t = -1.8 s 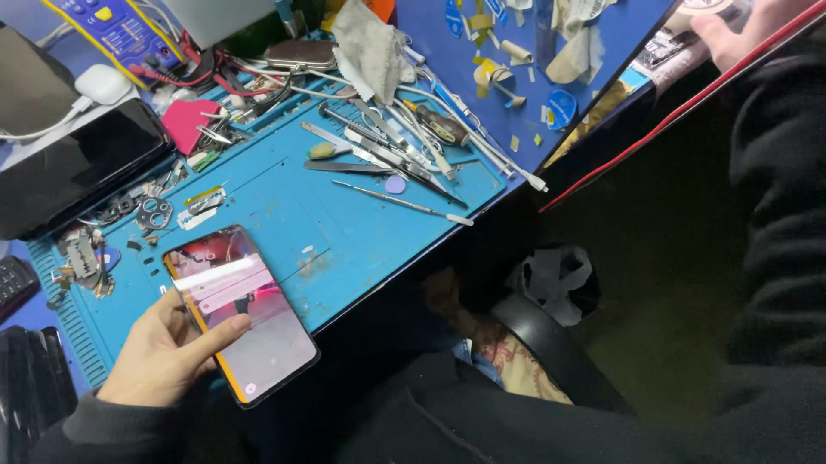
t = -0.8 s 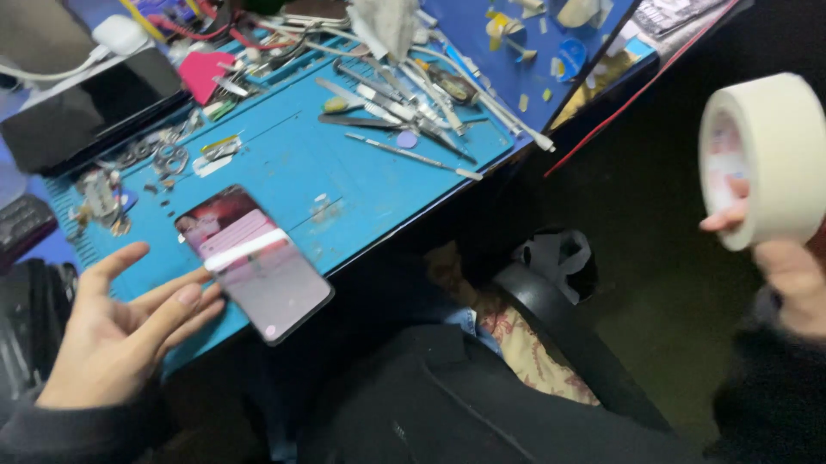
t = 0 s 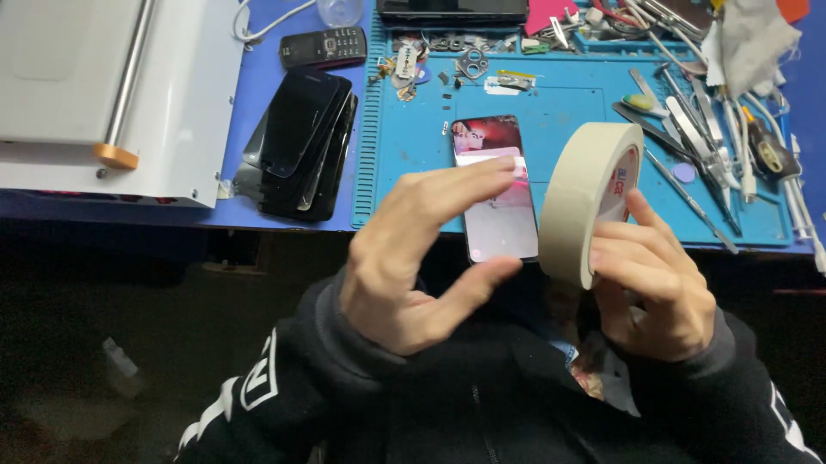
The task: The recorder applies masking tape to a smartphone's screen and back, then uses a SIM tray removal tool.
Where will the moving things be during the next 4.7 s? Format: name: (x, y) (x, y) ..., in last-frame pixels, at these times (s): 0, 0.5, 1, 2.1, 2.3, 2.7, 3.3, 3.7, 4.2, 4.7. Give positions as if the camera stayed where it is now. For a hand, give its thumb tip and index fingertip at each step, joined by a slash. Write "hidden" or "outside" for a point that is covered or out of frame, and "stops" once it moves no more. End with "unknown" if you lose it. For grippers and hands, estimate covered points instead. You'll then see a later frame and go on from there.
roll of cream masking tape: (591, 204) (584, 204) (561, 232) (566, 79) (557, 98) (546, 105) (525, 100) (526, 115) (532, 121) (535, 113)
left hand: (507, 256)/(498, 171) (565, 299)/(555, 234) (523, 310)/(522, 228) (475, 144)/(483, 98) (508, 153)/(521, 116) (513, 163)/(534, 122) (503, 151)/(521, 127) (489, 161)/(524, 142) (500, 167)/(528, 156) (506, 168)/(533, 144)
right hand: (594, 255)/(600, 248) (614, 305)/(600, 273) (586, 346)/(567, 322) (587, 202)/(624, 168) (578, 211)/(618, 183) (567, 220)/(609, 185) (566, 216)/(611, 169) (617, 225)/(611, 176) (636, 246)/(638, 208) (643, 218)/(633, 203)

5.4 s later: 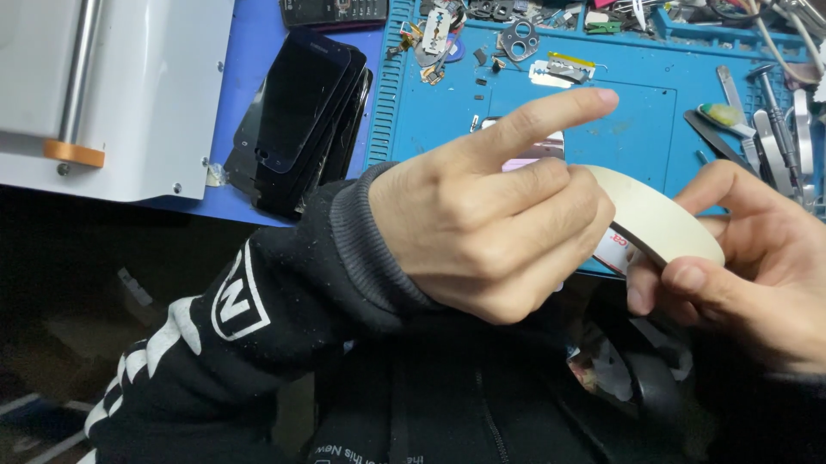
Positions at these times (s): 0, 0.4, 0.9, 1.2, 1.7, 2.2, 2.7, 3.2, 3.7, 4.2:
roll of cream masking tape: (645, 222) (648, 222) (643, 216) (648, 201) (644, 192) (658, 185) (658, 184) (653, 185) (651, 194) (647, 183)
left hand: (508, 209)/(548, 183) (526, 202)/(575, 189) (553, 201)/(589, 185) (579, 190)/(588, 169) (551, 184)/(601, 146) (596, 197)/(603, 163) (549, 181)/(590, 171) (554, 184)/(588, 171) (549, 189)/(597, 161) (555, 212)/(584, 168)
right hand: (673, 258)/(677, 239) (671, 260)/(678, 239) (656, 259)/(671, 228) (629, 260)/(670, 213) (620, 253)/(679, 202) (623, 256)/(700, 207) (615, 259)/(698, 208) (620, 258)/(696, 210) (629, 257)/(698, 211) (626, 257)/(693, 199)

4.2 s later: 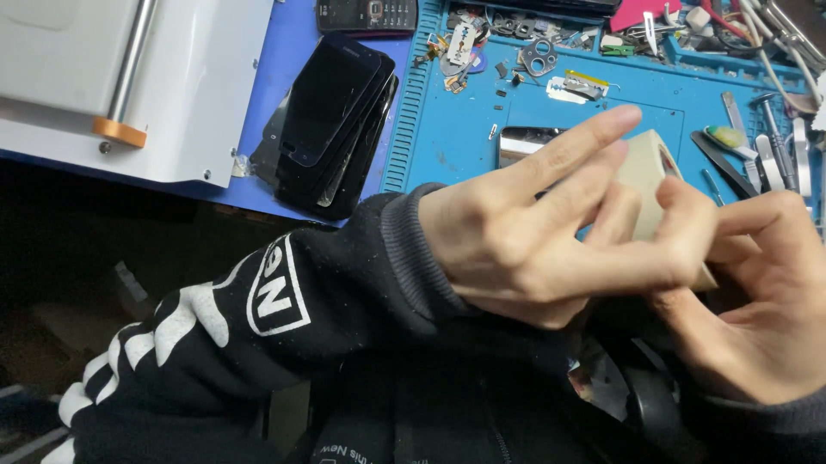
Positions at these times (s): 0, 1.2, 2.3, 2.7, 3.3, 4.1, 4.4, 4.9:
roll of cream masking tape: (658, 200) (668, 218) (663, 220) (652, 220) (695, 229) (696, 229) (725, 251) (763, 279)
left hand: (574, 219)/(604, 180) (574, 196)/(625, 170) (551, 188)/(572, 187) (589, 141)/(584, 121) (604, 262)/(620, 220) (610, 238)/(612, 215) (598, 254)/(602, 246) (477, 281)/(484, 261)
right hand: (634, 271)/(699, 220) (644, 272)/(707, 231) (638, 274)/(690, 232) (624, 278)/(683, 237) (605, 313)/(648, 261) (623, 302)/(702, 206) (631, 286)/(657, 218) (696, 306)/(694, 283)

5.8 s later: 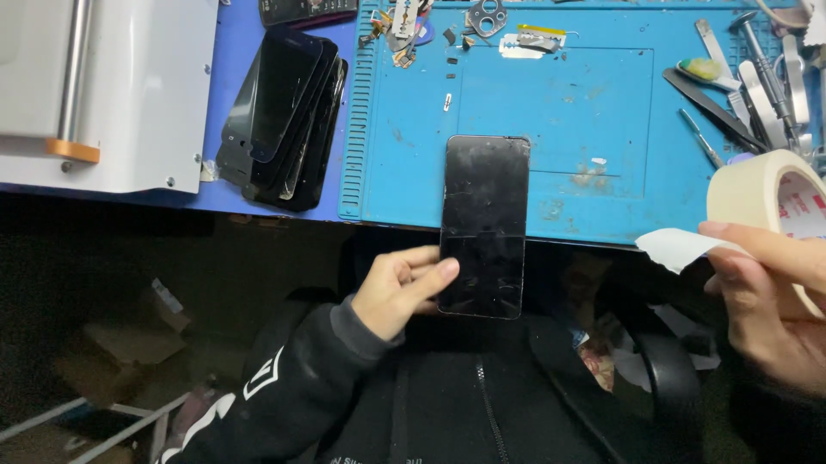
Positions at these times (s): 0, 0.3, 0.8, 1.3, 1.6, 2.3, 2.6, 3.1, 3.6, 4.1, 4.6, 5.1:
grey smartphone with cracked screen: (484, 226) (479, 228) (468, 128) (518, 133) (543, 152) (554, 161) (528, 142) (535, 148) (539, 152) (542, 154) stops
roll of cream masking tape: (772, 222) (772, 222) (784, 168) (753, 249) (701, 203) (687, 196) (696, 204) (683, 209) (676, 201) (677, 197) stops
left hand: (454, 263)/(458, 285) (463, 257)/(467, 266) (421, 193)/(463, 125) (515, 170)/(512, 86) (530, 166)/(535, 101) (562, 200)/(550, 117) (512, 144)/(521, 97) (521, 149)/(531, 99) (554, 202)/(536, 114) (552, 190)/(537, 112) (551, 177)/(538, 114) (554, 172)/(537, 111)
right hand: (732, 259)/(719, 227) (728, 254)/(717, 232) (751, 202)/(740, 184) (638, 247)/(631, 251) (596, 201)/(624, 227) (595, 190)/(626, 218) (613, 200)/(639, 223) (596, 209)/(621, 230) (590, 201)/(621, 230) (588, 195)/(619, 220) (596, 188)/(626, 217) (603, 187)/(622, 213)

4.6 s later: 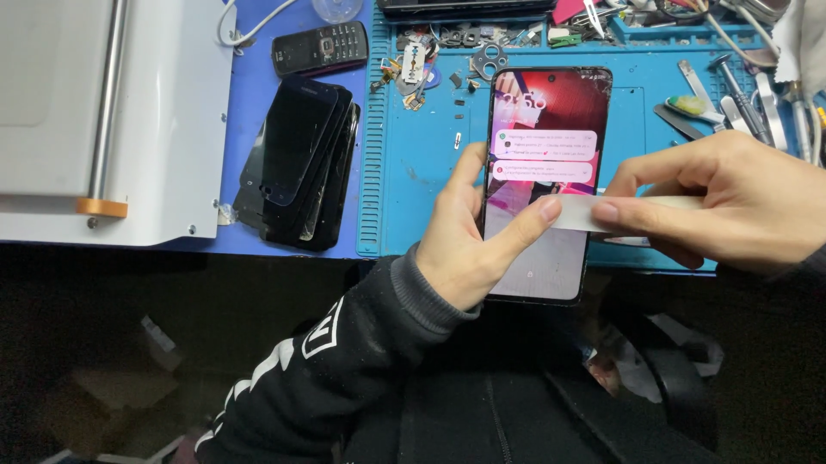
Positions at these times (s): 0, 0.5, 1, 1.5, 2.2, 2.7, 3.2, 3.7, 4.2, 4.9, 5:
grey smartphone with cracked screen: (543, 186) (544, 183) (540, 179) (533, 205) (553, 205) (558, 204) (549, 209) (553, 222) (525, 218) (518, 221) (517, 222)
roll of cream masking tape: (671, 215) (673, 213) (671, 213) (676, 232) (660, 240) (637, 239) (651, 260) (650, 258) (710, 227) (693, 196) (693, 199)
left hand: (552, 208)/(534, 148) (555, 203)/(533, 146) (550, 200)/(527, 147) (532, 219)/(521, 159) (550, 232)/(516, 138) (569, 272)/(554, 138) (564, 268)/(563, 160) (559, 275)/(571, 182) (532, 255)/(556, 179) (506, 242)/(557, 201) (513, 243)/(562, 207)
right hand: (593, 213)/(623, 239) (599, 212)/(619, 234) (593, 212)/(614, 231) (610, 234)/(603, 237) (612, 259)/(591, 242) (589, 277)/(572, 246) (596, 291)/(569, 254) (604, 285)/(566, 269) (630, 251)/(610, 232) (623, 219)/(627, 218) (619, 223)/(623, 223)

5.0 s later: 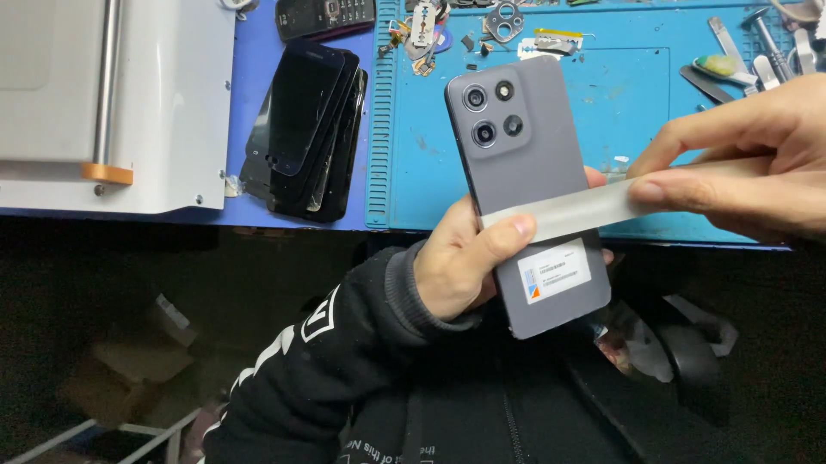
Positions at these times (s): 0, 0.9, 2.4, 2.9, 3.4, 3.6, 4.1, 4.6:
grey smartphone with cracked screen: (529, 196) (518, 187) (560, 139) (559, 157) (532, 177) (527, 192) (527, 205) (522, 204)
roll of cream masking tape: (716, 174) (681, 189) (654, 205) (667, 206) (713, 187) (709, 171) (697, 170) (683, 174)
left hand: (525, 216)/(576, 181) (555, 218)/(573, 149) (579, 230)/(548, 90) (575, 251)/(540, 95) (548, 262)/(550, 115) (533, 267)/(551, 128) (530, 273)/(552, 146) (544, 260)/(574, 206)
right hand: (636, 200)/(640, 200) (613, 209)/(603, 205) (602, 230)/(587, 198) (608, 258)/(583, 222) (656, 219)/(627, 202) (646, 210)/(631, 195) (619, 209)/(617, 191) (605, 209)/(601, 185)

